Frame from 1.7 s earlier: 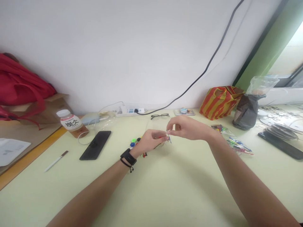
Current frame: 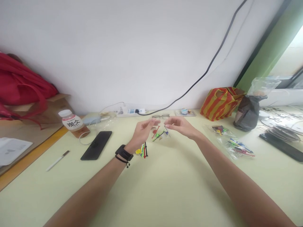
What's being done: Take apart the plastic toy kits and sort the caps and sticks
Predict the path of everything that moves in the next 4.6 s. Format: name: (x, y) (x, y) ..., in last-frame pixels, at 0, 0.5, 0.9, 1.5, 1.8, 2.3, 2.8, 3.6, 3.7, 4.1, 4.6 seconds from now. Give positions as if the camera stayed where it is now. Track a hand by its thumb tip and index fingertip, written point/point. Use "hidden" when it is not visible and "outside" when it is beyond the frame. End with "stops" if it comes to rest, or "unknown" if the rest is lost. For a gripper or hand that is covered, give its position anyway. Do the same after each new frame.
clear plastic bag of toy parts: (160, 132) (162, 138) (162, 138) (161, 137) (161, 138) (161, 140) (163, 144) (165, 144) (165, 144) stops
left hand: (156, 119)/(161, 121) (158, 119)/(166, 120) (162, 123)/(161, 114) (157, 125)/(161, 124) (158, 127)/(161, 129) (159, 130)/(160, 133) (162, 132)/(164, 135) (163, 133)/(164, 137) stops
right hand: (166, 126)/(165, 125) (162, 128)/(161, 125) (167, 128)/(169, 130) (166, 129)/(164, 128) (165, 129)/(162, 126) (162, 135)/(162, 136) (161, 140)/(163, 141) (170, 129)/(172, 133) (172, 126)/(173, 130) (173, 133)/(167, 136) (168, 132)/(161, 135)

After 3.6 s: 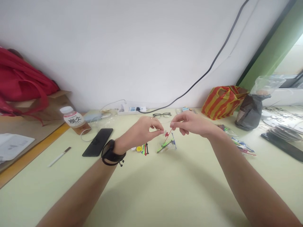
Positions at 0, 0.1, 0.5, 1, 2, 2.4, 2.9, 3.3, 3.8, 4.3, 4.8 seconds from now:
clear plastic bag of toy parts: (167, 141) (167, 141) (166, 142) (165, 143) (164, 143) (162, 144) (161, 135) (162, 132) (169, 162) (165, 164) (164, 162)
left hand: (164, 131)/(165, 135) (164, 131)/(165, 135) (165, 131)/(167, 137) (163, 131)/(165, 137) (162, 132)/(165, 136) (163, 130)/(166, 134) (160, 124)/(161, 124) (162, 126)/(165, 115) (166, 146)/(168, 148) (157, 146)/(159, 145) (160, 146)/(159, 141)
right hand: (171, 126)/(173, 131) (174, 124)/(175, 128) (175, 131)/(169, 134) (170, 129)/(162, 133) (170, 133)/(165, 133) (166, 127)/(168, 135) (169, 132)/(169, 133) (171, 121)/(167, 119) (172, 144)/(171, 148) (175, 146)/(171, 146) (172, 147)/(169, 142)

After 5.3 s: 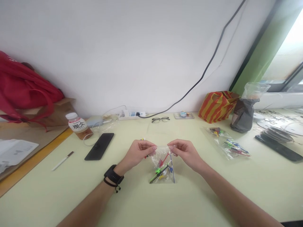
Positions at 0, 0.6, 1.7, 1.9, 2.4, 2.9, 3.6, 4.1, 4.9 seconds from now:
clear plastic bag of toy parts: (163, 166) (162, 162) (162, 160) (162, 157) (162, 160) (163, 166) stops
left hand: (156, 148)/(157, 149) (157, 148)/(157, 145) (155, 147)/(155, 146) (154, 147)/(154, 145) (156, 148)/(157, 150) (163, 153)/(163, 157) (161, 154)/(161, 157) (162, 153)/(162, 154) (161, 152)/(162, 153)
right hand: (169, 147)/(168, 148) (171, 147)/(169, 146) (171, 146)/(169, 146) (173, 145)/(170, 146) (170, 148)/(168, 146) (167, 152)/(165, 154) (169, 157)/(173, 158) (170, 160)/(178, 161) (171, 157)/(173, 157)

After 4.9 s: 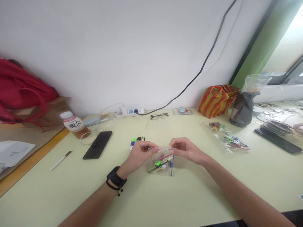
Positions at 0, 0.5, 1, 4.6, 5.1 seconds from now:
clear plastic bag of toy parts: (161, 161) (164, 162) (168, 158) (196, 127) (196, 127)
blue plastic cap: (133, 143) hidden hidden hidden (145, 153)
green plastic cap: (134, 139) hidden hidden hidden (146, 147)
left hand: (160, 149)/(160, 150) (157, 150)/(157, 151) (157, 147)/(157, 149) (159, 155)/(160, 141) (145, 159)/(152, 145)
right hand: (170, 154)/(172, 154) (170, 150)/(171, 152) (174, 145)/(173, 147) unknown

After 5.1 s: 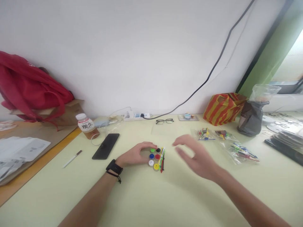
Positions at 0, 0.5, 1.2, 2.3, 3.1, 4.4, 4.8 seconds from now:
red plastic cap: (158, 156) (158, 156) (159, 146) (167, 164) (166, 162) (164, 158) (166, 159)
blue plastic cap: (151, 156) (148, 151) hidden (147, 149) stops
black plastic cap: (158, 150) (158, 150) (160, 144) stops
yellow plastic cap: (156, 166) (156, 166) (154, 152) (152, 150) stops
red plastic stick: (162, 163) (169, 155) (177, 152) (176, 149) (187, 151) (172, 152) (170, 158)
black plastic stick: (164, 162) (169, 157) (177, 151) (175, 149) (175, 145) stops
green plastic stick: (161, 160) (167, 156) (176, 146) stops
blue plastic stick: hidden (163, 156) (168, 145) stops
yellow plastic stick: (160, 158) (166, 151) (164, 142) stops
white plastic stick: (162, 156) (166, 154) (171, 151) (173, 146) (179, 141) stops
left hand: (152, 162)/(159, 149) (157, 150)/(159, 149) (157, 153)/(164, 151) (166, 169)/(170, 169) (166, 168)/(170, 165) (169, 167)/(168, 161) (169, 166)/(171, 161)
right hand: (176, 154)/(171, 147) (175, 155)/(170, 156) (180, 152)/(175, 153) (179, 149)/(176, 150) (189, 152)/(185, 152) (178, 154)/(171, 153) (176, 158)/(169, 159)

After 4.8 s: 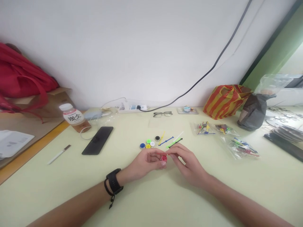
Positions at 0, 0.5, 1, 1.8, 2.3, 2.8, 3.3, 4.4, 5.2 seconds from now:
red plastic stick: (168, 154) hidden hidden (164, 163) (166, 159) (165, 157) (165, 161) (167, 160) (165, 156)
left hand: (167, 164)/(169, 158) (167, 164)/(170, 158) (166, 160)/(168, 160) (163, 167)/(164, 166) (163, 159)/(163, 154) (162, 158)/(162, 154) (163, 158)/(163, 155) (165, 163)/(165, 158) (162, 157)/(162, 153)
right hand: (174, 155)/(166, 156) (172, 159)/(164, 156) (171, 165)/(161, 162) (170, 164)/(165, 160) (175, 158)/(170, 148) (171, 160)/(176, 165) (170, 163)/(165, 150) (169, 161)/(169, 164) (171, 161)/(166, 151)

